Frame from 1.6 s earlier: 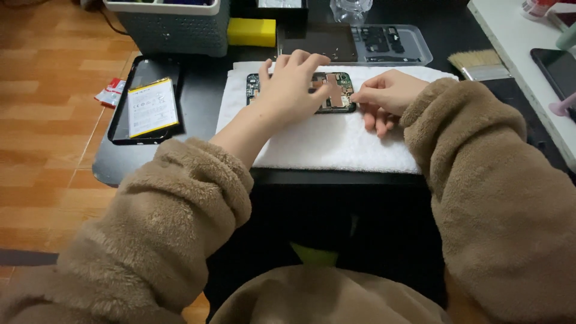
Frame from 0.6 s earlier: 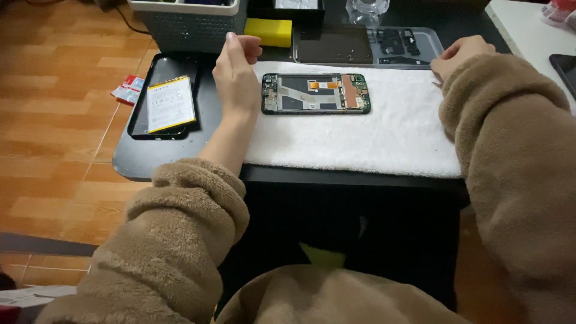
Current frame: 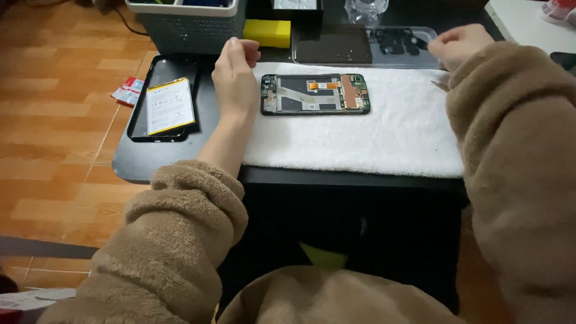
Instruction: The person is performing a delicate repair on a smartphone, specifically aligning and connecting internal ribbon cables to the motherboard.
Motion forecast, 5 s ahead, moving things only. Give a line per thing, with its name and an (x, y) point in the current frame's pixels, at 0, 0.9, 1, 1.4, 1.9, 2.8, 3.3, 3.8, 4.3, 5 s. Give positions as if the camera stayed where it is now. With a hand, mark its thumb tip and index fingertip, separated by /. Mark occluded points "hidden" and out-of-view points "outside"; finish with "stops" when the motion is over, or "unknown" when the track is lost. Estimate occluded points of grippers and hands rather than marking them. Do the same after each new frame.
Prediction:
black flex ribbon cable: (401, 51) (305, 91) (305, 91) (315, 61) (308, 81) (308, 88) (299, 90) stops
left hand: (232, 44)/(259, 51) (266, 79)/(275, 51) (271, 82)/(276, 52) (281, 63)/(284, 44) (335, 37)/(340, 44) (257, 68)/(266, 66) (262, 75)/(270, 70) (261, 77)/(270, 68) (271, 90)/(274, 64) (272, 89)/(271, 63)
right hand: (432, 48)/(431, 46) (341, 89)/(345, 102) (341, 91)/(345, 103) (351, 62)/(352, 63) (330, 25)/(325, 29) (280, 85)/(285, 91) (275, 89)/(285, 93) (282, 87)/(289, 90) (281, 87)/(288, 93) (277, 88)/(288, 91)

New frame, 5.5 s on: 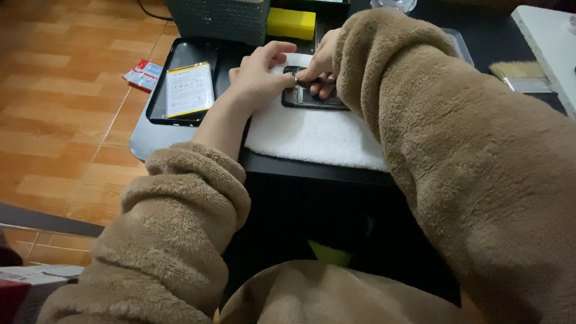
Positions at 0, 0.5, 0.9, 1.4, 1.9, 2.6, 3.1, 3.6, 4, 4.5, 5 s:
black flex ribbon cable: (324, 81) (322, 80) (320, 77) (322, 79) (324, 87) (328, 85) (326, 94) (324, 96) (321, 91) stops
left hand: (290, 80)/(296, 51) (287, 82)/(297, 50) (275, 83)/(294, 49) (279, 77)/(295, 53) (295, 72)/(294, 51) (291, 74)/(294, 53) (290, 75)/(293, 54) (291, 77)/(295, 58) (289, 76)/(294, 58) (289, 73)/(289, 52) (281, 71)/(290, 53)
right hand: (296, 80)/(306, 85) (294, 82)/(305, 85) (289, 50)/(301, 55) (303, 33)/(316, 37) (331, 25)/(345, 31) (345, 65)/(358, 90) (353, 88)/(365, 96) (342, 61)/(357, 102) (321, 71)/(326, 79) (323, 73)/(329, 79) (325, 77)/(327, 86)

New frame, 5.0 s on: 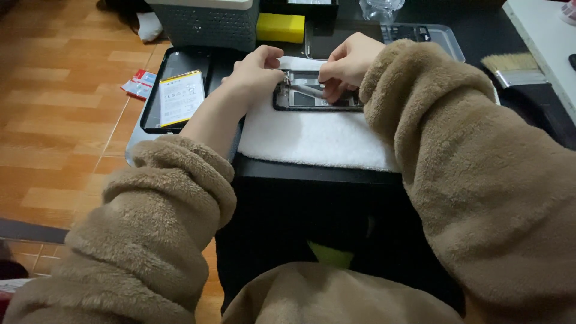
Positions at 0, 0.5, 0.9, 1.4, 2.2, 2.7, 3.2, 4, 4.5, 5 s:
black flex ribbon cable: (313, 92) (313, 91) (314, 92) (315, 92) (314, 92) (315, 94) (319, 96) (325, 95) (327, 95) hidden
left hand: (275, 74)/(283, 56) (285, 77)/(284, 56) (287, 79)/(293, 52) (286, 79)/(291, 50) (287, 79)/(289, 56) (287, 78)/(300, 50) (285, 82)/(286, 48) (292, 84)/(288, 45) (295, 79)/(294, 33) (347, 112)/(342, 108)
right hand: (318, 78)/(320, 86) (317, 81)/(320, 90) (317, 82)/(318, 89) (318, 82)/(319, 89) (317, 84)/(319, 91) (318, 85)/(319, 91) (334, 80)/(344, 89) (354, 88)/(367, 95) (353, 94)/(367, 93) (350, 94)/(362, 94)

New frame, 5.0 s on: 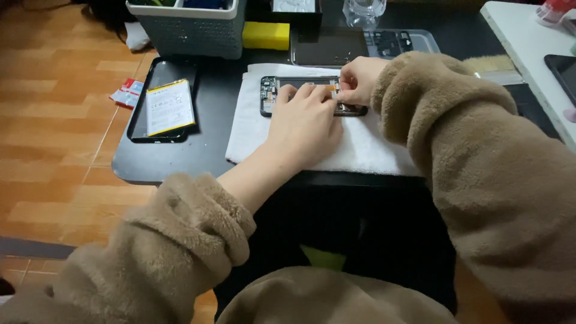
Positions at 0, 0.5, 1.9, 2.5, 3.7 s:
left hand: (333, 117)/(328, 113) (341, 121)/(337, 104) (343, 107)/(336, 114) (339, 105)/(337, 103) (189, 141)/(180, 74)
right hand: (336, 99)/(348, 99) (344, 89)/(354, 93) (419, 85)/(419, 91) stops

